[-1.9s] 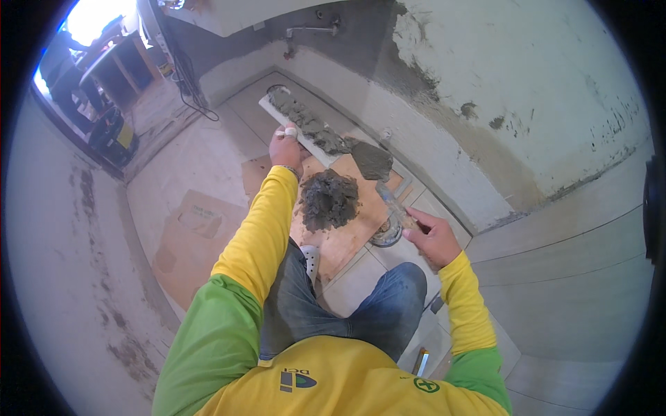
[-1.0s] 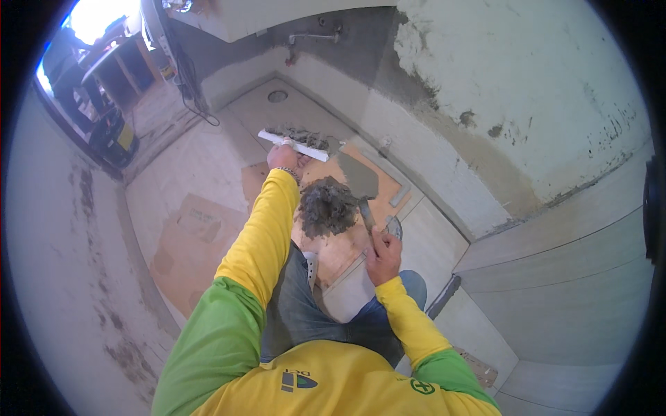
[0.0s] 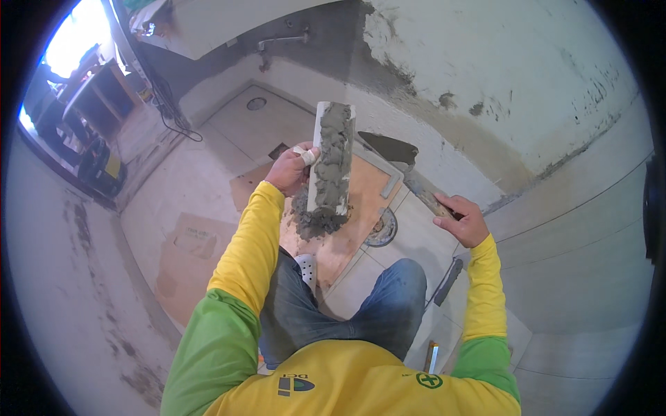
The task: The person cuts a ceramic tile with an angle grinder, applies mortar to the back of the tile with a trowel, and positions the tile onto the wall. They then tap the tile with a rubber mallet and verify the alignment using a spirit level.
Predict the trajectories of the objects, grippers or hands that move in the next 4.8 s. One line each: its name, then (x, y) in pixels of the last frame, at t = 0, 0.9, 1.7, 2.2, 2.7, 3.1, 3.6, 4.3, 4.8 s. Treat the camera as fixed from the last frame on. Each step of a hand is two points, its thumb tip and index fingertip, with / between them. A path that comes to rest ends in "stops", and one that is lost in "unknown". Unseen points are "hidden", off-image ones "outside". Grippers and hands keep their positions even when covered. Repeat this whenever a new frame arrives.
narrow white ceramic tile: (332, 158) (326, 172) (335, 173) (335, 169) (330, 167) (323, 162) (321, 155) (304, 140) (278, 129)
wooden-handled trowel: (408, 173) (393, 156) (396, 162) (398, 168) (394, 153) (393, 181) (400, 209) (346, 226) (318, 229)
left hand: (316, 146)/(324, 147) (327, 165)/(325, 170) (324, 154)/(330, 158) (320, 150)/(329, 151) (316, 152)/(320, 154) (309, 147)/(316, 149) (304, 141)/(311, 142) (281, 133)/(291, 129) (284, 136)/(280, 124)
right hand: (438, 219)/(438, 195) (450, 187)/(438, 172) (419, 202)/(419, 179) (405, 205)/(412, 188) (423, 191)/(424, 171) (435, 208)/(426, 192) (447, 238)/(437, 219) (346, 232)/(346, 229) (315, 235)/(318, 234)

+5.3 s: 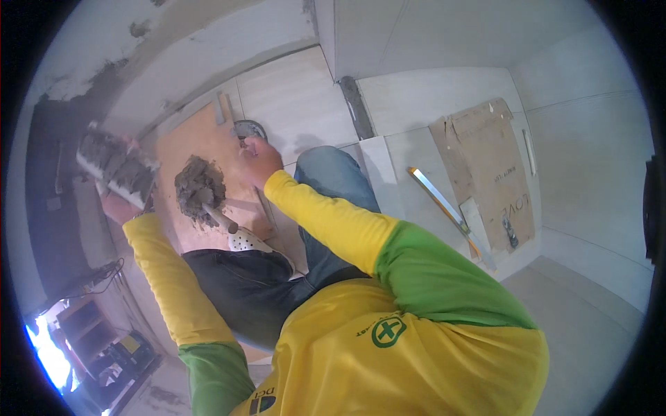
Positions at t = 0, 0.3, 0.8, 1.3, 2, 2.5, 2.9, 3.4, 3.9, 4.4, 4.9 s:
narrow white ceramic tile: (117, 166) (211, 83) (348, 85) (359, 82) (369, 96) (366, 104) (362, 107) (361, 109) (359, 107) stops
left hand: (103, 170)/(113, 144) (183, 77)/(216, 58) (337, 64)/(362, 77) (350, 77)/(371, 82) (372, 97)/(369, 98) (360, 111)/(358, 104) (353, 110)/(354, 106) (347, 113)/(350, 106) (347, 107)/(346, 95) (351, 106)/(347, 96) (348, 97)/(345, 102)
right hand: (242, 151)/(247, 142) (346, 131)/(345, 121) (379, 95)/(380, 89) (359, 118)/(367, 108) (390, 124)/(392, 118) (394, 124)/(396, 120) (386, 126)/(387, 123) (384, 126)/(385, 123) (375, 127)/(379, 114) (373, 127)/(376, 113) (366, 120)/(353, 92)

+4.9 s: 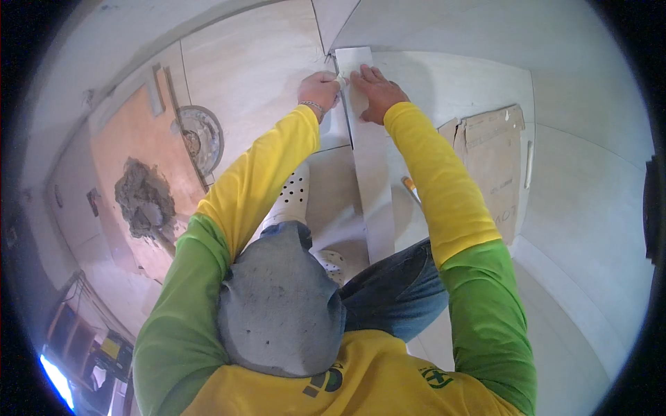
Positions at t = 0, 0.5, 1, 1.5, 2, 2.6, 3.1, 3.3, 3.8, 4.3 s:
orange rubber mallet: hidden hidden hidden hidden hidden hidden hidden hidden (267, 337) (287, 329)
silver and orange spirit level: (413, 191) (413, 191) (413, 191) (413, 191) (413, 191) (413, 191) (459, 237) (434, 199) (468, 238) (468, 238)
left hand: (346, 78)/(338, 82) (344, 79)/(337, 82) (343, 81)/(328, 83) (342, 81)/(328, 83) (342, 81)/(324, 81) (366, 113)/(367, 91) (364, 130)/(363, 94) (353, 142)/(356, 113) (167, 291)/(159, 289) (284, 324)/(280, 329)

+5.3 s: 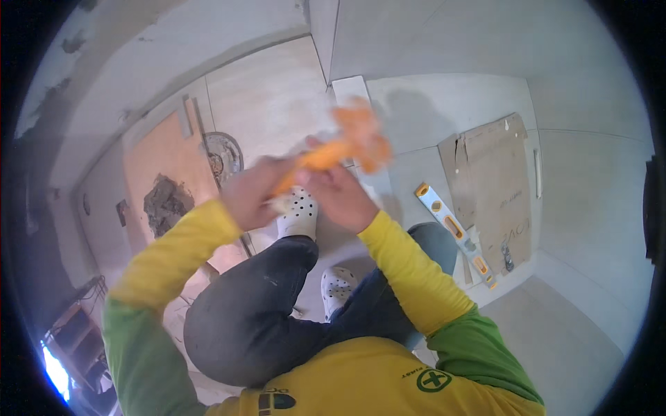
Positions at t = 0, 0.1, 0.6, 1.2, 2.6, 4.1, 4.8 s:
orange rubber mallet: (335, 149) (405, 147) (413, 132) (423, 139) (388, 123) (370, 110) (411, 109)
left hand: (282, 200)/(293, 158) (346, 183)/(365, 155) (373, 161)/(385, 138) (370, 145)/(380, 125) stops
right hand: (292, 181)/(292, 166) (380, 143)/(375, 139) (404, 144)/(407, 155) (417, 141)/(414, 151) (393, 144)/(395, 153) (378, 134)/(384, 142) (414, 134)/(409, 153)

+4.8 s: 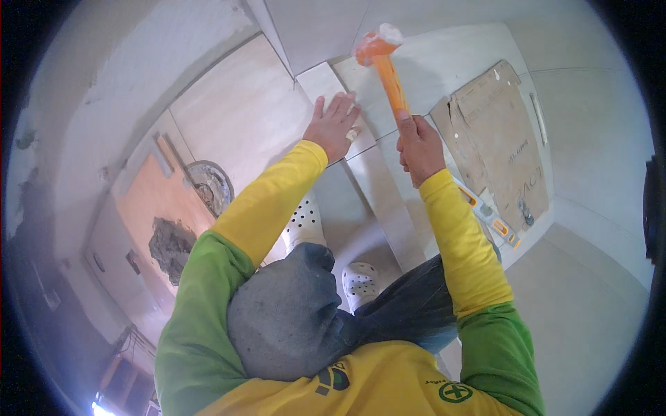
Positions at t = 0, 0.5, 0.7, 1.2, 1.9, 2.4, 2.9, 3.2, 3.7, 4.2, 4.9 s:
orange rubber mallet: (391, 83) (378, 100) (369, 101) (375, 135) (369, 156) (372, 156) (370, 119) (345, 107) (346, 107) (348, 104) (357, 103)
left hand: (355, 129)/(358, 104) (342, 128)/(342, 104) (342, 129)/(342, 104) (328, 100)/(339, 75) (329, 117)/(340, 90) unknown
right hand: (401, 112)/(400, 133) (391, 123)/(394, 136) (384, 125)/(390, 136) (380, 169)/(387, 176) (377, 186)/(387, 190) (378, 186)/(389, 191) (377, 149)/(384, 157) (355, 132)/(368, 140) (356, 132)/(369, 140) (358, 131)/(369, 138) (370, 129)/(382, 135)

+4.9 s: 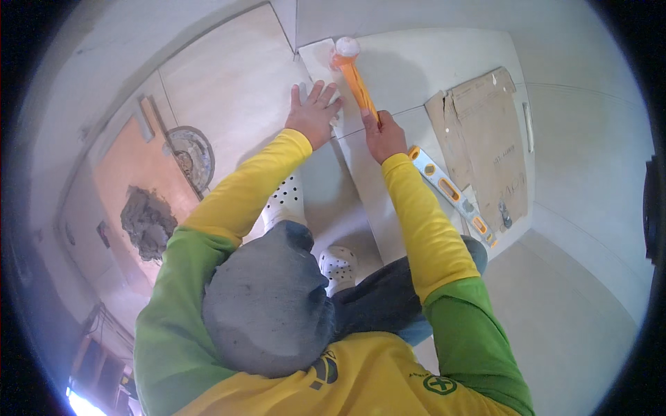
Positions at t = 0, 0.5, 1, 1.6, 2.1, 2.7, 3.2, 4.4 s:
orange rubber mallet: (356, 83) (395, 106) (433, 107) (463, 127) (450, 118) stops
left hand: (328, 122)/(341, 98) (333, 118)/(340, 95) (335, 115)/(343, 88) (326, 116)/(346, 90) (340, 124)/(348, 92) (345, 124)/(344, 87) (344, 114)/(333, 74) unknown
right hand: (366, 110)/(376, 119) (405, 134)/(420, 136) (439, 130)/(446, 139) (466, 144)/(467, 140) (468, 136)/(467, 135) stops

